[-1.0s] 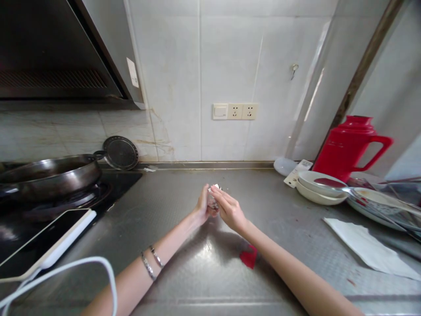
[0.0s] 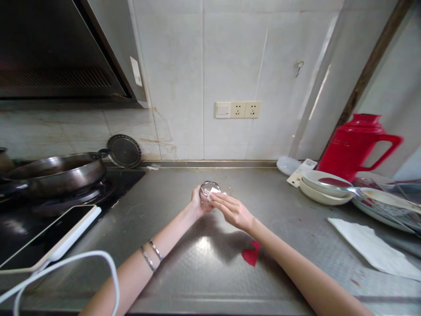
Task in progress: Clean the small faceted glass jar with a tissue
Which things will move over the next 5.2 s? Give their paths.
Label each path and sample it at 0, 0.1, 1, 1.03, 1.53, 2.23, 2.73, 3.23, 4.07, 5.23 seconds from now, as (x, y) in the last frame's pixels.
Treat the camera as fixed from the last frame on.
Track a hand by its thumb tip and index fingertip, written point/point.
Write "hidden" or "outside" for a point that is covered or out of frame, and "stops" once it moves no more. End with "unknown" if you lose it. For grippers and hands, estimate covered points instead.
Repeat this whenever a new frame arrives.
small faceted glass jar: (209, 191) (209, 192) (212, 195) (212, 195) (218, 205) (211, 193) (215, 197) (216, 195) (216, 196) hidden
right hand: (221, 208)/(208, 204) (222, 207)/(209, 203) (224, 195)/(217, 187) (224, 195)/(217, 187) (223, 200)/(213, 194) (224, 206)/(211, 201) (227, 198)/(217, 193) (222, 208)/(209, 201) (224, 208)/(210, 202) (219, 208)/(206, 203)

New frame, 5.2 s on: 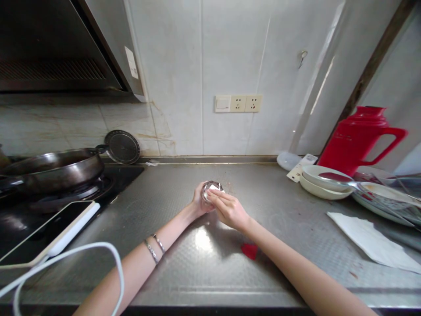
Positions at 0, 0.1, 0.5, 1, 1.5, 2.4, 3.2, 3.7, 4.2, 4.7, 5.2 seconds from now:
small faceted glass jar: hidden hidden (210, 191) (209, 191) (212, 187) (217, 187) (220, 189) (223, 190) (224, 188) (219, 185) (224, 186)
small folded white tissue: (213, 189) (216, 187) (210, 191) (213, 191) (230, 178) hidden hidden hidden hidden hidden hidden
right hand: (219, 203)/(205, 198) (221, 201)/(208, 196) (216, 207)/(203, 201) (218, 207)/(205, 201) (233, 179)/(227, 181) unknown

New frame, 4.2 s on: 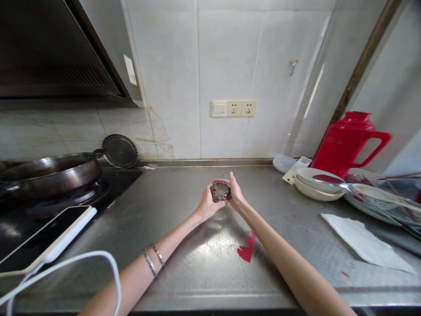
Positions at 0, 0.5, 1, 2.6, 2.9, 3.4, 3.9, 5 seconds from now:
small faceted glass jar: (220, 191) (216, 189) (220, 189) (217, 187) (217, 191) (206, 186) (202, 184) (208, 186)
small folded white tissue: hidden hidden hidden hidden hidden (215, 189) (208, 190) (218, 201)
left hand: (227, 202)/(217, 185) (224, 197)/(211, 184) (226, 199)/(217, 182) (223, 193)/(216, 182) (226, 200)/(216, 185) (215, 191)/(202, 182) (211, 189)/(199, 180) (213, 196)/(208, 180)
right hand: (230, 173)/(215, 180) (227, 176)/(216, 179) (232, 172)/(217, 178) (231, 174)/(218, 180) (230, 174)/(216, 181) (217, 180)/(211, 190) (212, 188)/(210, 186) (215, 197)/(212, 184)

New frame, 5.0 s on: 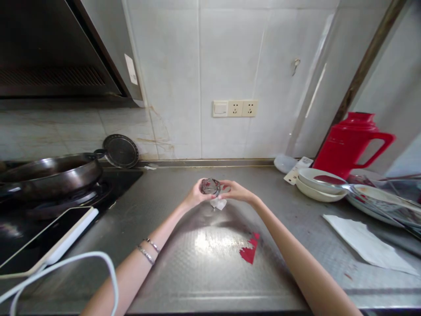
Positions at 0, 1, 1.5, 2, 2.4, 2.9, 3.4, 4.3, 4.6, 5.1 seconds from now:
small faceted glass jar: (210, 187) (219, 193) (240, 196) (273, 200) (284, 205) (285, 207) (284, 209) stops
left hand: (215, 197)/(209, 180) (221, 207)/(221, 188) (243, 210)/(241, 189) (277, 218)/(271, 194) (290, 223)/(280, 198) (293, 225)/(282, 202) (291, 226)/(283, 204) (291, 226)/(282, 204) (289, 228)/(278, 203) (252, 200)/(255, 196)
right hand: (217, 198)/(213, 184) (220, 204)/(218, 191) (243, 210)/(239, 190) (279, 214)/(270, 196) (293, 219)/(282, 201) (295, 222)/(283, 201) (293, 223)/(283, 203) (293, 223)/(282, 203) (294, 223)/(284, 200) (265, 184)/(260, 175)

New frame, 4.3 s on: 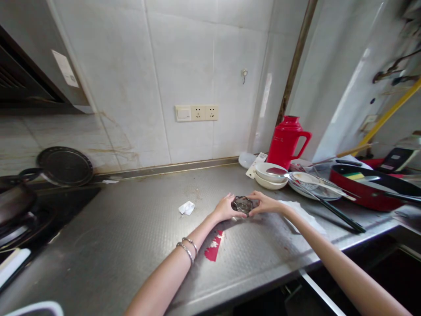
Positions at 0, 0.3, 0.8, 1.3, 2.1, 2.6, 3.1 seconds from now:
left hand: (247, 219)/(242, 200) (247, 221)/(239, 199) (216, 202)/(218, 198) (182, 207)/(185, 208) (179, 211)/(177, 205) (175, 207)/(177, 201) (189, 206)/(193, 208)
right hand: (249, 216)/(243, 199) (251, 215)/(244, 196) (223, 186)/(220, 178) (179, 197)/(177, 192) (183, 205)/(181, 203) (185, 200)/(182, 197) (181, 193)/(177, 188)

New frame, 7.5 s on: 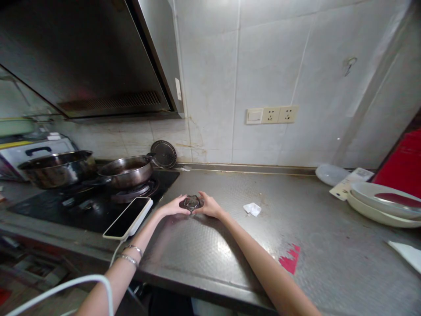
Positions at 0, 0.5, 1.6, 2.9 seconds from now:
left hand: (190, 214)/(187, 196) (190, 213)/(190, 198) (246, 206)/(244, 200) (252, 198)/(252, 203)
right hand: (192, 214)/(197, 191) (192, 214)/(197, 192) (275, 207)/(270, 202) (260, 204)/(255, 203)

